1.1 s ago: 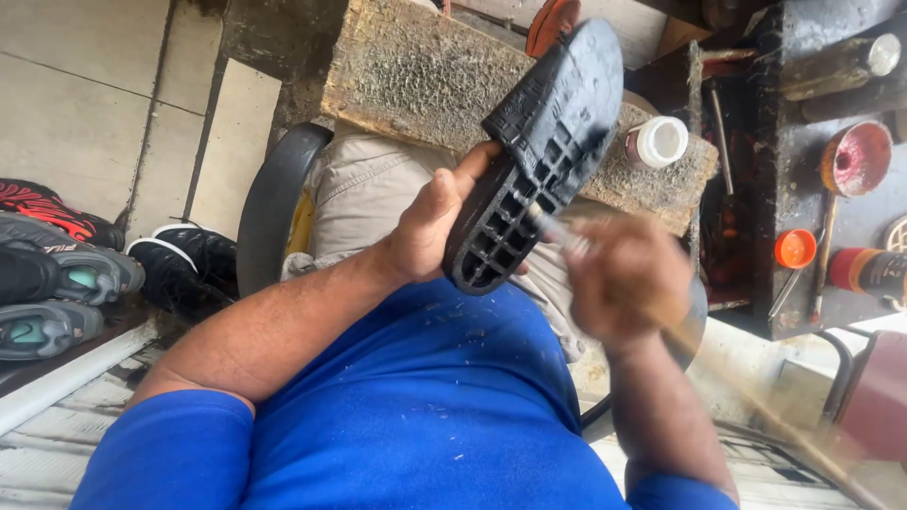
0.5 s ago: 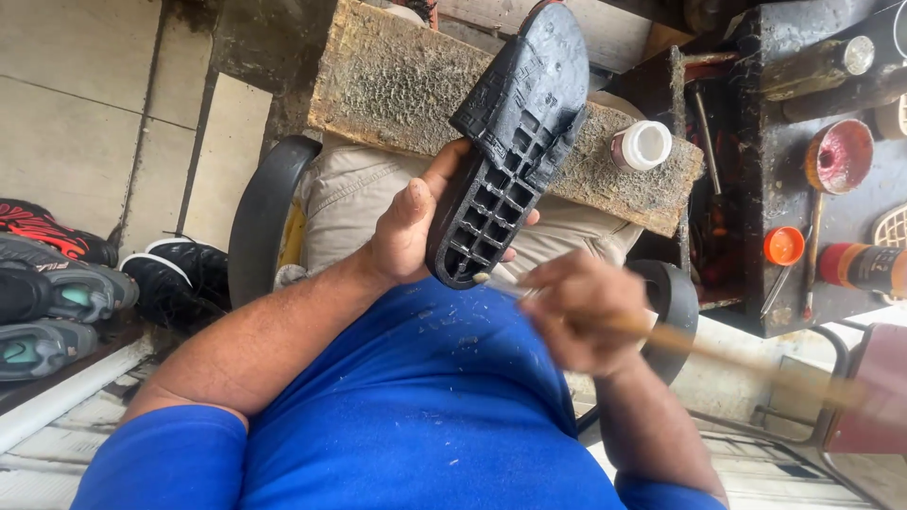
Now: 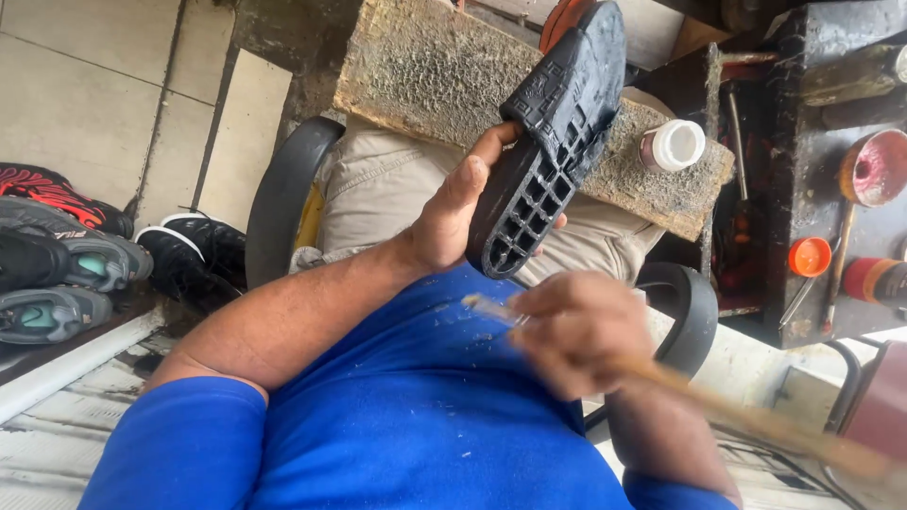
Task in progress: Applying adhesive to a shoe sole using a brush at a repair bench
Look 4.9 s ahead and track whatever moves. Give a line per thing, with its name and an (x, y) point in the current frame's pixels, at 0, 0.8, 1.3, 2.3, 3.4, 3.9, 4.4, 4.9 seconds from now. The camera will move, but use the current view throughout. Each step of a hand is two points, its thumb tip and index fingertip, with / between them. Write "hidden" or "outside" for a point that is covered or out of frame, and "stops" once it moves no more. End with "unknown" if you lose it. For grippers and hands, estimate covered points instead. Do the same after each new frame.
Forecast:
black slide sandal: (550, 144) (559, 186) (535, 187) (524, 181) (533, 178) (540, 199) (532, 186) (532, 177)
long wooden-handled brush: (687, 392) (774, 348) outside (768, 237) (769, 237) (759, 277) (749, 305) (697, 339)
left hand: (484, 163)/(544, 133) (490, 304)/(550, 170) (467, 228)/(531, 167) (448, 205)/(524, 167) (454, 221)/(519, 161) (482, 253)/(553, 189) (541, 257)/(548, 181) (533, 280)/(527, 198)
right hand: (511, 329)/(533, 349) (599, 253)/(603, 289) (733, 158)/(741, 145) (615, 206)/(649, 203) (640, 193)/(696, 195) (607, 192)/(632, 216) (593, 215)/(610, 237) (566, 242)/(582, 283)

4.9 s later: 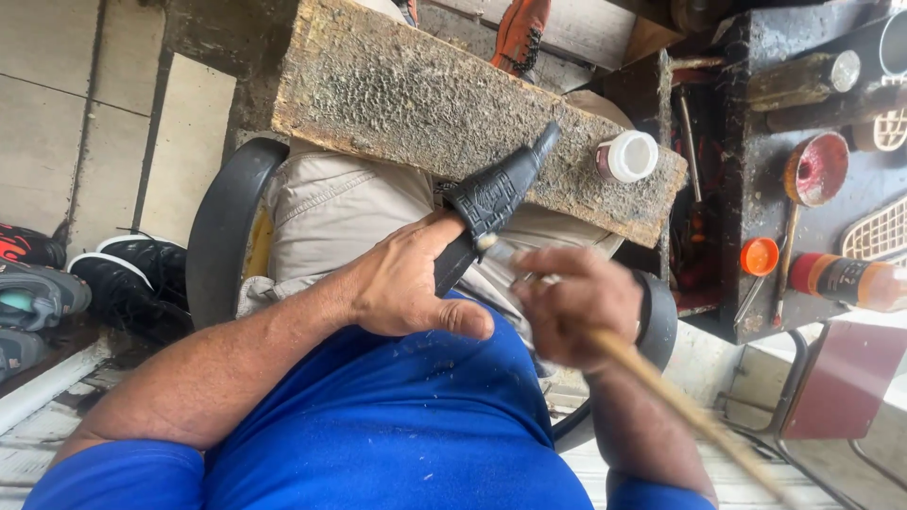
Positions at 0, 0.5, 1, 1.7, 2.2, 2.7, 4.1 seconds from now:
black slide sandal: (486, 213) (485, 246) (478, 215) (481, 236) (480, 238) (499, 180) (496, 220)
long wooden-handled brush: (655, 382) (757, 275) (734, 308) (759, 317) (782, 242) (696, 315) (704, 319)
left hand: (489, 328)/(484, 229) (454, 354)/(490, 253) (364, 294)/(483, 203) (348, 312)/(481, 220) (367, 312)/(475, 230) (424, 222)/(494, 160) (430, 285)/(503, 231)
right hand: (522, 282)/(541, 321) (603, 197)/(635, 217) (587, 239)/(602, 255) (585, 202)/(616, 223) (630, 147)/(654, 165) (532, 261)/(564, 288) (520, 264)/(546, 282)

